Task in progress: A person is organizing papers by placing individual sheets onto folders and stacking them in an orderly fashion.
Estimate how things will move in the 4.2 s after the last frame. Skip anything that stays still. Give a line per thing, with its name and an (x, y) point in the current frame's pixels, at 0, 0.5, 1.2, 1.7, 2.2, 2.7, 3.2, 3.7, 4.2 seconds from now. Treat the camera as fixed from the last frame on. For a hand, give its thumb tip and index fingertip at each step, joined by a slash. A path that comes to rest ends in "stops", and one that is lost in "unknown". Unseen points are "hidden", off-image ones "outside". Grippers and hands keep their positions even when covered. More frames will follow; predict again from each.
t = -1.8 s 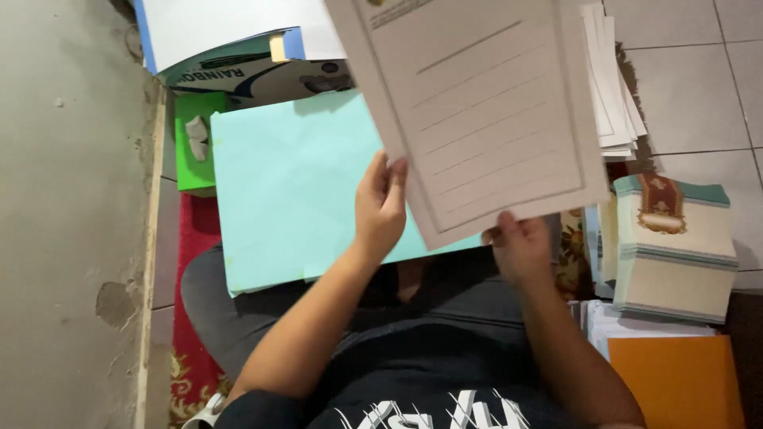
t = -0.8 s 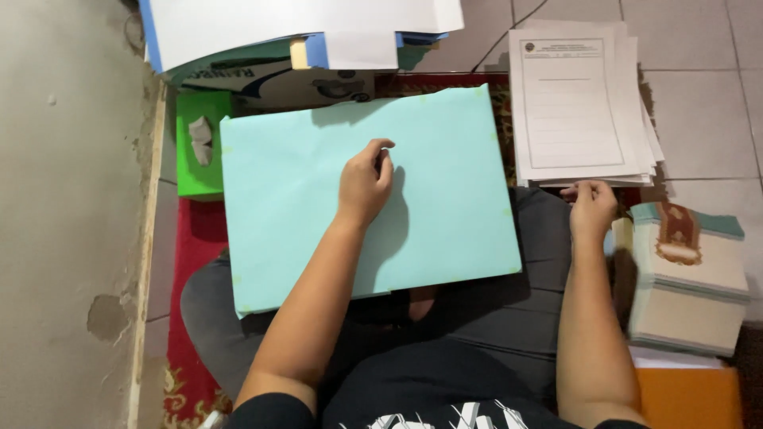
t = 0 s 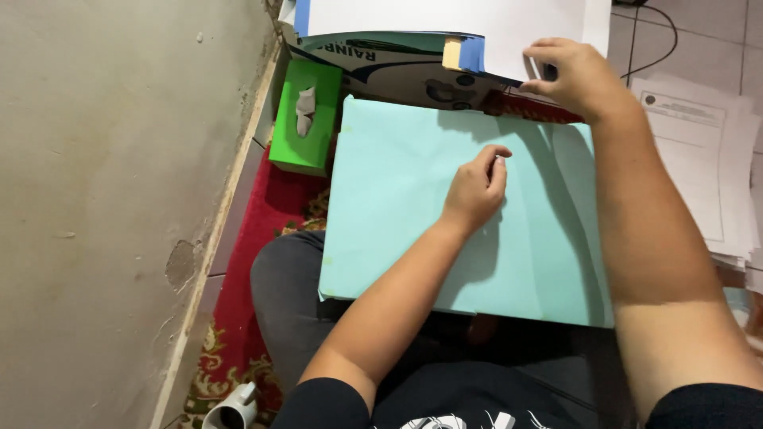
white folder sheet with flaps: (459, 17) (475, 8) outside (453, 152) (451, 242) (453, 224) (454, 221) (460, 228) (456, 223)
left hand: (499, 162)/(509, 161) (500, 167)/(510, 158) (499, 166)/(510, 159) (553, 412)/(579, 381) (477, 294)/(479, 254) (467, 275)/(481, 239) (465, 269)/(481, 234) (476, 272)/(475, 231) (467, 267)/(473, 228)
right hand: (524, 91)/(525, 57) (542, 11)/(537, 17) (519, 39)/(515, 47) (530, 246)/(521, 245) (476, 282)/(480, 254) (468, 270)/(482, 232) (468, 256)/(481, 220) (472, 261)/(488, 224) (497, 255)/(521, 220)

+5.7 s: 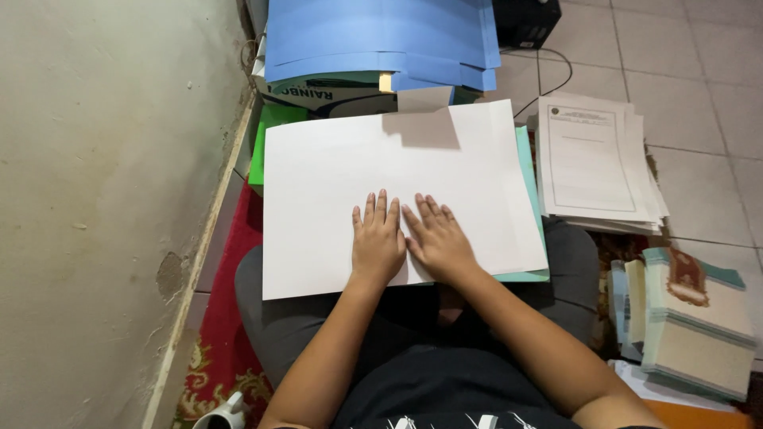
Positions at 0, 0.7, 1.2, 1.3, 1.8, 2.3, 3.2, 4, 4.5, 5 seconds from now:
left hand: (398, 231)/(397, 201) (409, 235)/(411, 205) (415, 234)/(418, 204) (412, 232)/(416, 204) (416, 231)/(406, 200) (409, 225)/(405, 199) (407, 235)/(413, 205) (398, 230)/(402, 202) (405, 238)/(420, 206) (460, 303)/(452, 237)
right hand: (405, 240)/(402, 207) (428, 228)/(436, 196) (421, 232)/(430, 199) (422, 228)/(432, 196) (459, 226)/(478, 196) (457, 228)/(470, 197) (412, 243)/(416, 209) (410, 232)/(420, 200) (424, 241)/(429, 209) (513, 238)/(502, 222)

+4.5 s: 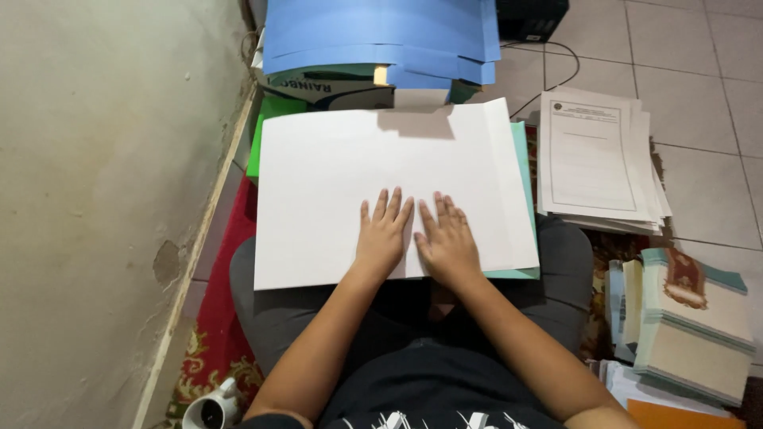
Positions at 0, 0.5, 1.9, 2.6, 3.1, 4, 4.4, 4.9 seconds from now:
white folder sheet with flaps: (393, 193) (393, 202) (350, 192) (350, 181) (350, 181) (347, 189) stops
left hand: (397, 231)/(413, 199) (449, 297)/(442, 231) (415, 273)/(442, 253) (423, 275)/(447, 252) (429, 276)/(444, 239) (399, 294)/(427, 274) (392, 295)/(426, 273) (391, 294)/(427, 272)
right hand: (415, 235)/(422, 203) (505, 233)/(494, 217) (452, 231)/(456, 216) (447, 246)/(443, 215) (445, 230)/(455, 201) (440, 233)/(458, 202) (451, 175)/(470, 150) (442, 192)/(465, 168)

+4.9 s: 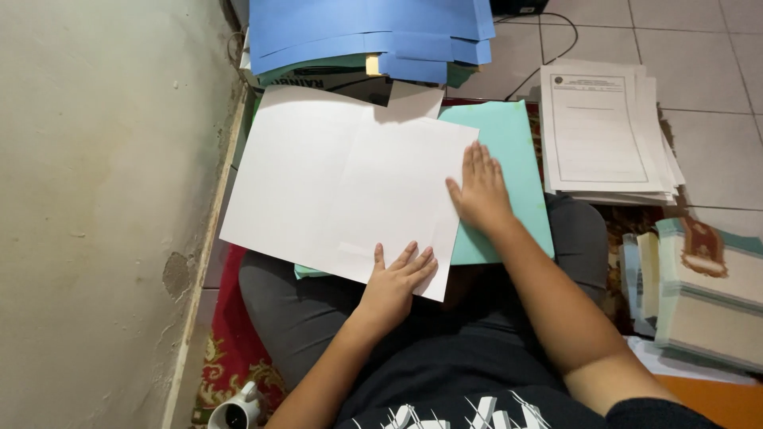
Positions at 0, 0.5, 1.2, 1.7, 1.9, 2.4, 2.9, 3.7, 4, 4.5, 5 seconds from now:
white folder sheet with flaps: (348, 187) (366, 200) (435, 188) (430, 194) (431, 193) (428, 195) (431, 194) (428, 194) (430, 192) (426, 194) (426, 201)
left hand: (403, 286)/(437, 262) (359, 308)/(410, 288) (333, 165)/(341, 173) (394, 182)/(365, 154) (392, 178)/(381, 153) (390, 175)/(361, 153) (380, 175)/(371, 151) (389, 176)/(370, 153) (424, 165)/(419, 143) (370, 186)/(349, 165) (384, 207)/(363, 181)
right hand: (447, 179)/(468, 152) (544, 154)/(549, 139) (517, 188)/(528, 177) (427, 217)/(430, 185) (402, 185)/(408, 155) (472, 169)/(495, 139) (390, 179)/(388, 149) (495, 188)/(505, 157) (443, 158)/(457, 126) (479, 155)/(498, 129) (480, 196)/(509, 169)

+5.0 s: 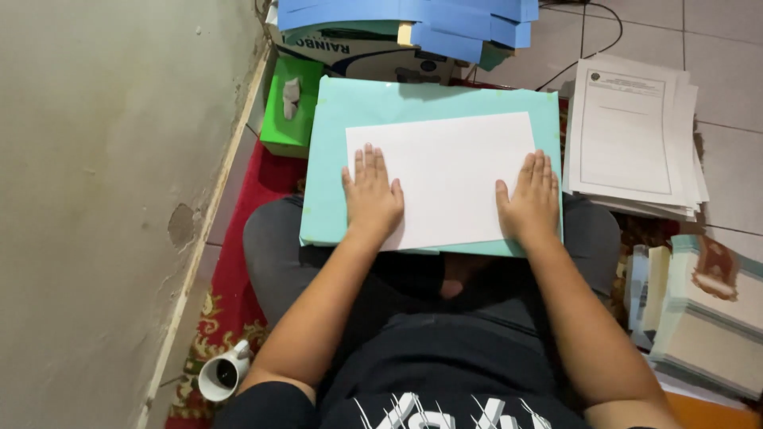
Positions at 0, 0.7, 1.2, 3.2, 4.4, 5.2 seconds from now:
white folder sheet with flaps: (441, 181) (437, 178) (438, 179) (691, 126) (624, 133) hidden
stack of white printed folders: (633, 138) (633, 138) (633, 138) hidden (633, 142) (547, 176)
left hand: (397, 182)/(378, 153) (364, 141)/(340, 118) (399, 192)/(377, 158) (556, 102)/(563, 81) (495, 105)/(505, 110) (497, 134)/(508, 122)
right hand: (497, 183)/(531, 158) (497, 139)/(518, 113) (491, 193)/(509, 161) (691, 157)/(700, 142) (594, 189)/(596, 158) unknown

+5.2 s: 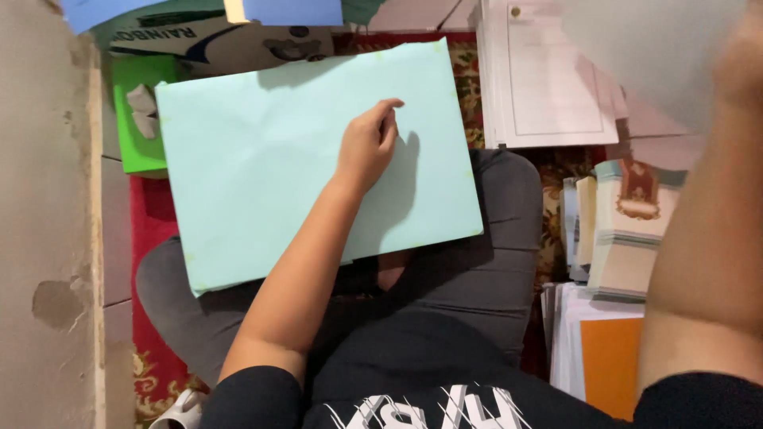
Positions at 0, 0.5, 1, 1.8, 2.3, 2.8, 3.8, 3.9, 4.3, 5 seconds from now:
stack of white printed folders: (453, 159) (362, 230) (387, 220) (353, 168) (343, 98) (355, 179) (331, 120) (329, 111) (349, 154) (337, 141)
left hand: (390, 124)/(400, 107) (234, 216)/(272, 210) (290, 218)/(259, 202) (176, 204)/(31, 194) (237, 152)/(182, 114) (201, 223)/(150, 161) (229, 189)/(202, 166) (216, 195)/(190, 169) (197, 212)/(181, 185) (217, 165)/(195, 158)

